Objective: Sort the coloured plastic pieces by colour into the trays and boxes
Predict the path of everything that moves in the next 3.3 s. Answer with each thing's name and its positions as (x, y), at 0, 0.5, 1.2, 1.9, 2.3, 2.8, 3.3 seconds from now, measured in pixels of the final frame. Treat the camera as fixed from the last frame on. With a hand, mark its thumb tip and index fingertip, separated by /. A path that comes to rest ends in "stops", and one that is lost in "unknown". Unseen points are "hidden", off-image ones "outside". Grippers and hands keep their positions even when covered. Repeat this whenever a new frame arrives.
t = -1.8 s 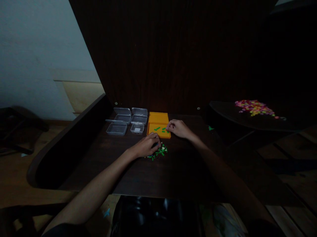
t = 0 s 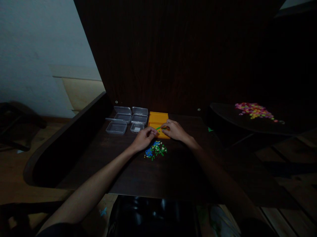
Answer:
left hand: (156, 134)/(157, 134) (159, 149)/(163, 149) (162, 149)/(164, 148) (162, 150)/(163, 150) (161, 147)/(160, 148) (161, 139)/(160, 136) (159, 134)/(159, 132)
right hand: (163, 130)/(160, 129) (168, 147)/(162, 148) (168, 145)/(163, 144) (168, 146)/(165, 146) (168, 146)/(167, 146) (160, 136)/(160, 135) (161, 130)/(161, 133)

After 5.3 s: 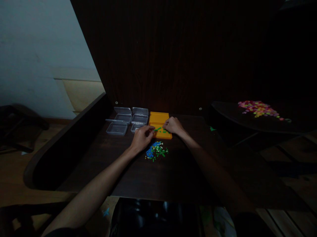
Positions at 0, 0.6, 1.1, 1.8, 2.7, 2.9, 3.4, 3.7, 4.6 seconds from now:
left hand: (153, 132)/(155, 130) (153, 133)/(156, 133) (153, 137)/(158, 136) (155, 132)/(157, 130) (156, 131)/(151, 126) (156, 131)/(152, 125) (152, 137)/(155, 134) (151, 136)/(155, 134) (156, 141)/(161, 139)
right hand: (165, 127)/(164, 127) (164, 127)/(163, 128) (165, 127)/(164, 128) (160, 130)/(158, 130) (157, 129)/(154, 130) (159, 128)/(156, 129) (159, 126)/(158, 127) (159, 126)/(157, 127) (170, 150)/(165, 150)

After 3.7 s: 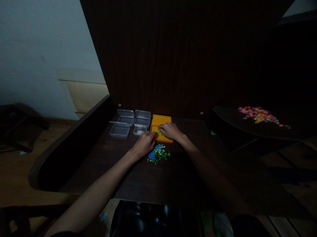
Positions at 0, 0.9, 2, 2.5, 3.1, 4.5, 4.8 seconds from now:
left hand: (153, 139)/(157, 137) (157, 144)/(163, 142) (170, 162)/(169, 156) (168, 157)/(169, 156) (165, 143)/(166, 144) (157, 137)/(158, 141) (159, 138)/(159, 140)
right hand: (160, 129)/(159, 130) (172, 154)/(166, 153) (173, 152)/(168, 154) (172, 151)/(169, 153) (171, 152)/(166, 152) (161, 132)/(159, 132) (161, 131)/(159, 131)

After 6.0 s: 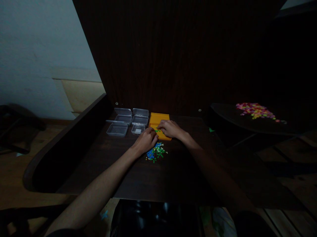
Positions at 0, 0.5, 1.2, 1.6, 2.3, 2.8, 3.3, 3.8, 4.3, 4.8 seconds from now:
left hand: (157, 136)/(158, 137) (157, 136)/(158, 138) (157, 136)/(158, 136) (154, 135)/(154, 135) (162, 154)/(164, 154) (161, 151)/(162, 152) (161, 151)/(163, 152) (162, 151)/(163, 150) (162, 149)/(162, 150) (156, 137)/(156, 138)
right hand: (162, 129)/(157, 129) (164, 132)/(159, 131) (168, 132)/(161, 130) (171, 139)/(166, 138) (167, 153)/(166, 153) (166, 152)/(164, 151) (166, 152)/(165, 152) (168, 148)/(167, 149) (169, 142)/(170, 145) (164, 131)/(164, 133)

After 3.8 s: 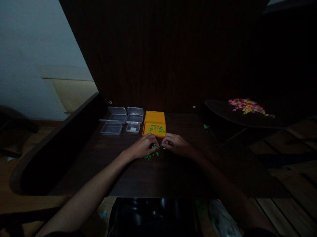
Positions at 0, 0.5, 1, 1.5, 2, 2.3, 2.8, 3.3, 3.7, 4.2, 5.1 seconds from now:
left hand: (158, 148)/(158, 148) (157, 147)/(158, 147) (151, 135)/(151, 135) (150, 132)/(151, 132) (152, 132)/(154, 131) (152, 133)/(155, 129) (144, 132)/(148, 128) (145, 134)/(146, 134) (149, 138)/(153, 138) (151, 146)/(155, 147) (152, 145)/(154, 146)
right hand: (163, 145)/(162, 146) (164, 139)/(165, 142) (159, 129)/(160, 131) (157, 127)/(155, 128) (154, 130)/(154, 127) (154, 131)/(155, 128) (155, 130)/(154, 129) (154, 131)/(152, 132) (159, 134)/(156, 134) (159, 147)/(156, 146) (161, 146)/(159, 147)

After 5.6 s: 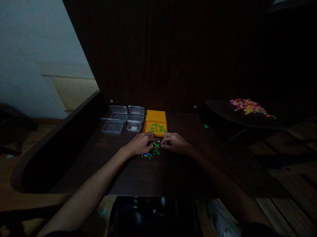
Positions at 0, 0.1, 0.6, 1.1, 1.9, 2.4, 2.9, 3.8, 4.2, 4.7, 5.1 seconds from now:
left hand: (151, 144)/(157, 145) (152, 145)/(156, 145) (154, 145)/(156, 144) (155, 145)/(156, 144) (147, 130)/(148, 130) (144, 129)/(148, 129) (152, 145)/(155, 145) (152, 145)/(155, 145) (152, 143)/(154, 144) (154, 146)/(157, 145) (154, 146)/(157, 147)
right hand: (162, 146)/(161, 147) (163, 146)/(161, 147) (162, 147)/(158, 145) (161, 147)/(159, 146) (160, 147)/(157, 146) (159, 145)/(157, 147) (160, 130)/(158, 131) (155, 125)/(151, 124) (159, 145)/(156, 144) (161, 146)/(158, 147) (164, 146)/(160, 147)

